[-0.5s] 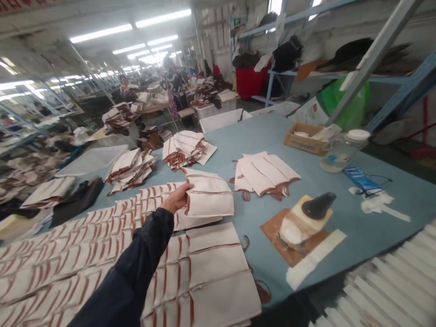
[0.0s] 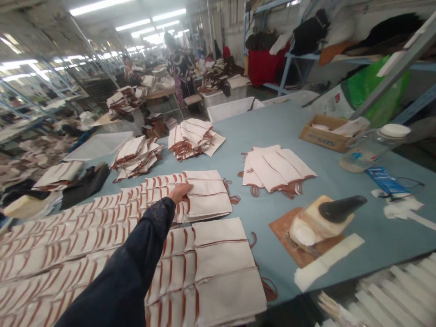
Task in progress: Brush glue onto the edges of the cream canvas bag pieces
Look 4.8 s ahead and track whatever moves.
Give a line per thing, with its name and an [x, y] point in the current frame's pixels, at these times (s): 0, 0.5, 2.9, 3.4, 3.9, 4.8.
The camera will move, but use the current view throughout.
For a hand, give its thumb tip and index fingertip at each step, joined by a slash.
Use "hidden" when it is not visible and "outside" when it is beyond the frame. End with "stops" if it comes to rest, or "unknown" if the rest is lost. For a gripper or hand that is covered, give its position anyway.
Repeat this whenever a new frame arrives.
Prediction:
left hand: [197, 179]/[196, 179] [274, 326]/[290, 290] unknown

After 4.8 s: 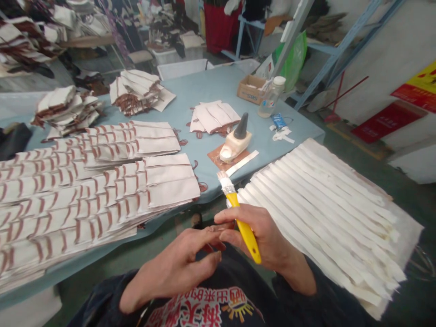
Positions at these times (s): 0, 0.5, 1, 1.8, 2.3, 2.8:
yellow-handled glue brush: [239, 216] [243, 216] [258, 227] [241, 227] [266, 203] [246, 212]
left hand: [214, 257]/[232, 248] [218, 246]/[239, 246] [214, 240]/[220, 214] [234, 229]/[233, 211] [217, 213]/[215, 203] [208, 206]/[217, 211]
right hand: [219, 232]/[217, 223] [226, 217]/[226, 224] [239, 232]/[241, 233] [222, 228]/[223, 233] [247, 196]/[245, 213] [221, 227]/[224, 213]

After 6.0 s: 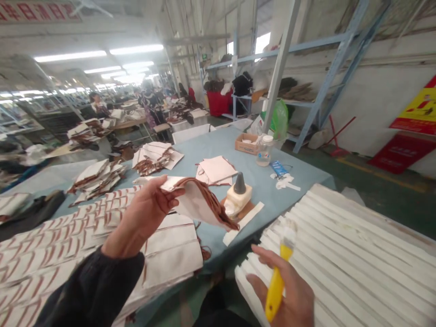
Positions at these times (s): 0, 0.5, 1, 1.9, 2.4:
yellow-handled glue brush: [281, 268] outside outside outside outside
cream canvas bag pieces with brown trim: [196, 201] [203, 291] [192, 279] outside outside
left hand: [172, 176]/[175, 180] [199, 278]/[203, 315] outside outside outside
right hand: [249, 275]/[257, 254] outside/[248, 300] outside outside outside

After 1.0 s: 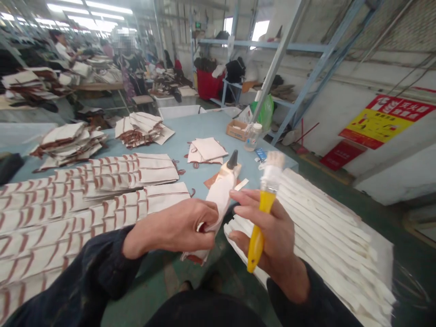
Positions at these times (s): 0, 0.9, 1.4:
yellow-handled glue brush: [264, 212] [262, 253] [247, 261]
cream canvas bag pieces with brown trim: [213, 211] [203, 260] [194, 266]
left hand: [210, 239]/[200, 238] [171, 275]/[163, 256] [178, 267]/[176, 262]
right hand: [229, 231]/[231, 215] [241, 257]/[247, 244] [222, 265]/[235, 252]

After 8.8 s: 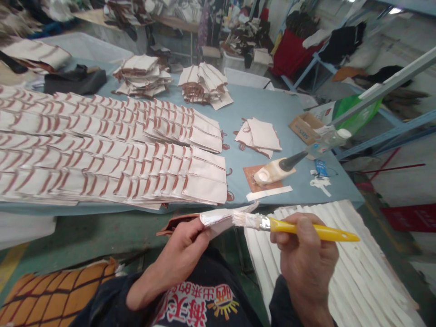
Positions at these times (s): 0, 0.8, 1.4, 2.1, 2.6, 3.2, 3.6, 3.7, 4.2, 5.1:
yellow-handled glue brush: [294, 228] [299, 254] [290, 256] [291, 226] [268, 221] [332, 194] [299, 187] [309, 206] [292, 266] [310, 234]
cream canvas bag pieces with brown trim: [211, 223] [237, 238] [237, 234] [209, 218] [208, 223] [254, 222] [237, 230] [226, 235] [209, 223] [224, 229]
left hand: [212, 227]/[220, 239] [227, 225]/[210, 233] [227, 219]/[210, 229] [216, 230]/[216, 247] [218, 238]/[223, 249] [224, 222]/[223, 231] [219, 250]/[213, 263] [212, 250]/[204, 260] [210, 238]/[202, 258] [224, 216]/[212, 227]
right hand: [297, 211]/[287, 225] [285, 256]/[278, 246] [282, 263]/[272, 253] [295, 219]/[279, 222] [279, 212]/[264, 218] [325, 186]/[307, 184] [300, 181]/[287, 182] [309, 195]/[291, 198] [290, 246]/[275, 259] [313, 221]/[296, 230]

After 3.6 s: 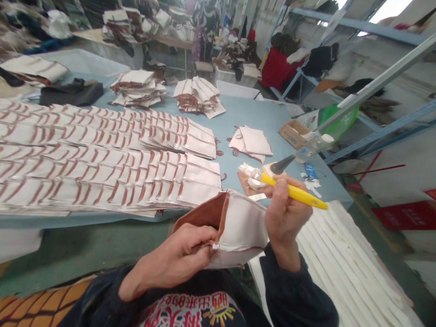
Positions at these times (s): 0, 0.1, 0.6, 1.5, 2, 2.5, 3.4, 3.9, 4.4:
yellow-handled glue brush: [282, 186] [291, 202] [276, 256] [292, 227] [301, 239] [305, 272] [277, 210] [273, 190] [310, 255]
cream canvas bag pieces with brown trim: [228, 229] [219, 235] [203, 224] [217, 229] [226, 233] [229, 245] [231, 240] [234, 227] [217, 232]
left hand: [213, 250]/[206, 262] [206, 251]/[197, 259] [204, 239]/[196, 258] [216, 216]/[205, 228] [228, 216]/[217, 236] [233, 214]/[223, 231] [233, 214]/[216, 237] [220, 248]/[218, 263] [210, 246]/[215, 258]
right hand: [282, 181]/[273, 183] [289, 191]/[276, 196] [274, 238]/[262, 251] [294, 215]/[281, 225] [293, 228]/[278, 230] [284, 257]/[273, 252] [271, 206]/[265, 200] [272, 185]/[267, 185] [296, 239]/[282, 249]

